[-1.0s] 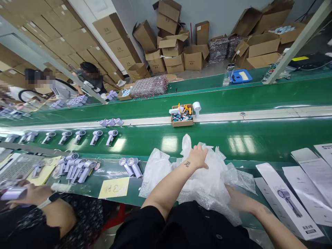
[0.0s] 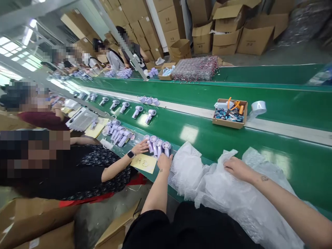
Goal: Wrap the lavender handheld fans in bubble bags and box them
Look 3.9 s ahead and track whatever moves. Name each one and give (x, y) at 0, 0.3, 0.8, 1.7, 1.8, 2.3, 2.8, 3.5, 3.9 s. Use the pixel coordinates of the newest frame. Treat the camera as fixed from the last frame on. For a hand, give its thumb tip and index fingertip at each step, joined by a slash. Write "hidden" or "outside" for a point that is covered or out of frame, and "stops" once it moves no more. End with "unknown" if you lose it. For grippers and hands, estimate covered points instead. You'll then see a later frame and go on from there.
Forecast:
lavender handheld fan: (167, 149) (173, 147) outside outside outside outside outside outside outside
left hand: (172, 155)/(165, 156) (176, 151)/(174, 157) outside (323, 239)/(316, 235) outside/(327, 239) outside outside outside (331, 217)/(320, 217)
right hand: (224, 168)/(225, 172) (232, 169)/(232, 170) outside outside outside outside outside outside outside

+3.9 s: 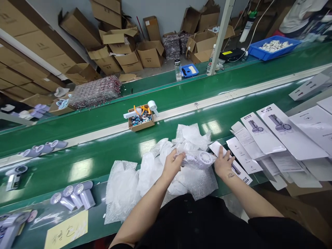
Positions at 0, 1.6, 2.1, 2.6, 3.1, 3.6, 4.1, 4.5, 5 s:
pile of white bubble bags: (158, 176) (158, 176) (164, 169) (160, 175) (157, 179) (158, 176) (168, 176) (166, 177) (163, 178)
single bubble bag: (197, 159) (257, 177) (222, 148) (199, 129) (183, 115) stops
white printed fan box: (231, 163) (239, 170) (220, 150) (206, 134) (194, 122) stops
left hand: (184, 153)/(183, 156) (217, 127)/(205, 115) (220, 157)/(220, 152) (202, 177)/(205, 180) (185, 163)/(189, 154) (168, 147)/(169, 142) (163, 186)/(166, 180) (160, 197)/(159, 181) (88, 196)/(85, 201)
right hand: (216, 162)/(213, 154) (234, 180)/(242, 174) unknown

